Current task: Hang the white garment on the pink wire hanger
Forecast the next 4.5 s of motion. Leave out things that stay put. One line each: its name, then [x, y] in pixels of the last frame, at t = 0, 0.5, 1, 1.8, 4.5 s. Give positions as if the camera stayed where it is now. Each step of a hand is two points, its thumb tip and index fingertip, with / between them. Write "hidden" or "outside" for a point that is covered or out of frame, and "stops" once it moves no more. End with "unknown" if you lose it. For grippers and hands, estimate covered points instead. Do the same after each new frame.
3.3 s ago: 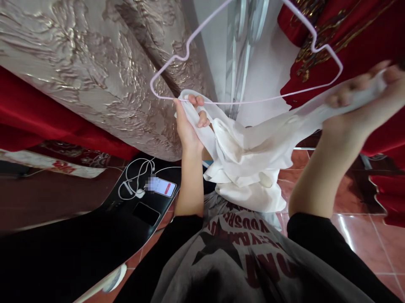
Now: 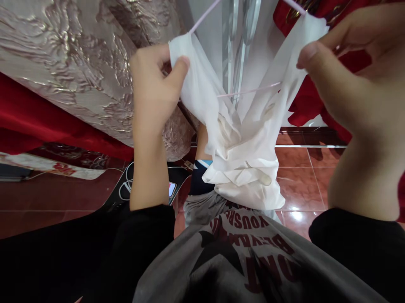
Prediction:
pink wire hanger: [247, 92] [234, 101] [230, 105] [229, 107] [242, 103]
white garment: [244, 147] [240, 152] [238, 154] [239, 154] [242, 156]
left hand: [185, 65]/[188, 81] [198, 88]/[165, 63] [208, 113]/[204, 111] [118, 60]/[127, 41] [189, 101]/[200, 108]
right hand: [305, 52]/[301, 75] [239, 105]/[236, 101] [234, 105]/[245, 110] [234, 104]/[244, 109] unknown

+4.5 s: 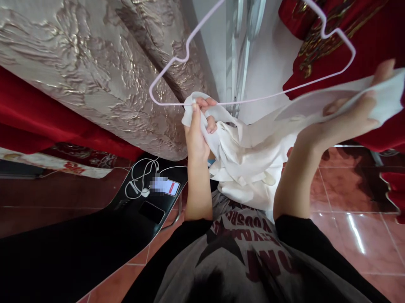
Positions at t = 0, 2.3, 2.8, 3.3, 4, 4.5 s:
pink wire hanger: [247, 102] hidden hidden [249, 91] [231, 105] [229, 106]

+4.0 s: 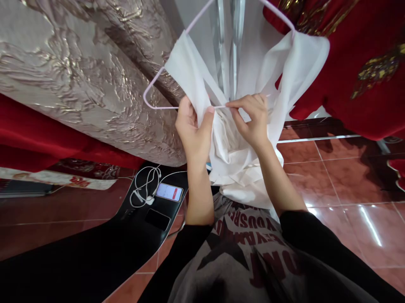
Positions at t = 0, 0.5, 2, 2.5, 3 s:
pink wire hanger: [223, 107] [221, 108] [227, 105] [227, 104] [231, 103]
left hand: [216, 104]/[202, 95] [131, 74]/[129, 60] [178, 103]/[189, 110] [185, 100]/[192, 111] [191, 102]/[198, 112]
right hand: [233, 108]/[226, 108] [233, 108]/[226, 108] [261, 107]/[260, 107] outside [252, 98]/[242, 97]

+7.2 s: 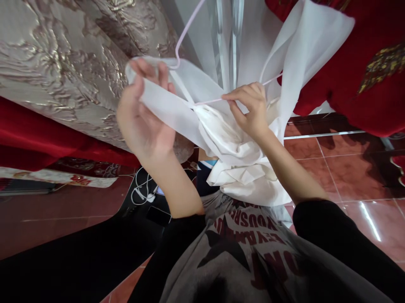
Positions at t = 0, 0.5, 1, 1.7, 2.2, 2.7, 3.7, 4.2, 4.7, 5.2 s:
pink wire hanger: [218, 100] [212, 102] [231, 98] [232, 101] [235, 101] [235, 100] [230, 101] [236, 98] [234, 102] [235, 99]
white garment: [239, 153] [241, 156] [244, 154] [244, 155] [250, 150] [247, 156] [239, 155] stops
left hand: [144, 87]/[149, 73] [177, 104]/[188, 101] [182, 105]/[189, 107] [176, 105]/[182, 107] [179, 104]/[187, 107] [180, 105]/[188, 108] [184, 105]/[191, 110] [171, 115]/[172, 114] [186, 66]/[172, 85] [184, 63]/[173, 66]
right hand: [226, 101]/[221, 100] [221, 109]/[211, 102] [273, 104]/[289, 86] [287, 79]/[278, 93] outside [380, 59]/[365, 31] [244, 91]/[242, 95] [245, 87]/[257, 65] [242, 94]/[245, 85] [244, 93]/[243, 91]

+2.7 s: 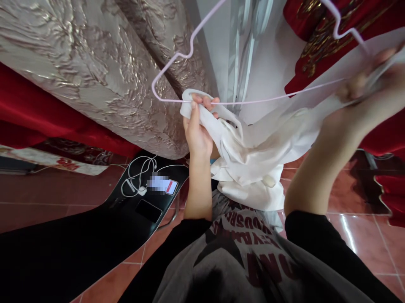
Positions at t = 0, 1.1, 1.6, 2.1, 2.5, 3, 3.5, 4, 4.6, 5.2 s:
pink wire hanger: [248, 103] [243, 103] [248, 101] [245, 105] [246, 101] [245, 92] [247, 92] [246, 90] [230, 94] [235, 103]
white garment: [252, 158] [244, 156] [247, 159] [247, 158] [245, 158] [246, 157] [250, 150] [246, 150] [248, 151] [245, 156]
left hand: [193, 99]/[200, 104] [197, 101]/[203, 106] [180, 108]/[181, 108] [207, 62]/[194, 79] [202, 59]/[191, 61] [183, 66]/[176, 49] [183, 56]/[178, 58] [190, 66]/[179, 59] [192, 56]/[183, 64] [221, 114]/[213, 111]
right hand: [383, 84]/[374, 57] [259, 95]/[254, 98] [260, 92]/[272, 73] [256, 97]/[257, 90] [257, 97]/[254, 96] [314, 104]/[324, 103] unknown

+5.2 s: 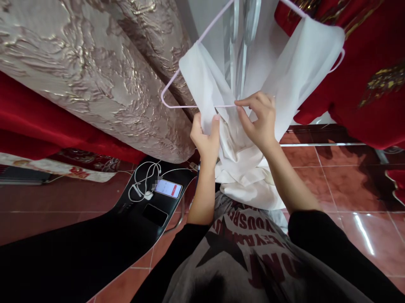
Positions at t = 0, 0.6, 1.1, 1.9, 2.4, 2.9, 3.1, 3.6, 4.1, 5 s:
pink wire hanger: [231, 105] [232, 106] [232, 106] [228, 105] [239, 102] [242, 102] [243, 102] stops
white garment: [244, 156] [245, 156] [244, 155] [246, 156] [248, 156] [248, 155] [248, 155] [248, 156] [248, 156] [254, 154]
left hand: [219, 117]/[211, 115] [229, 111]/[221, 107] [143, 82]/[152, 80] [185, 102]/[191, 102] [194, 100]/[202, 109] [196, 101]/[202, 109] [195, 100]/[202, 111] [196, 100]/[204, 111] [195, 101]/[203, 110] [189, 102]/[199, 111]

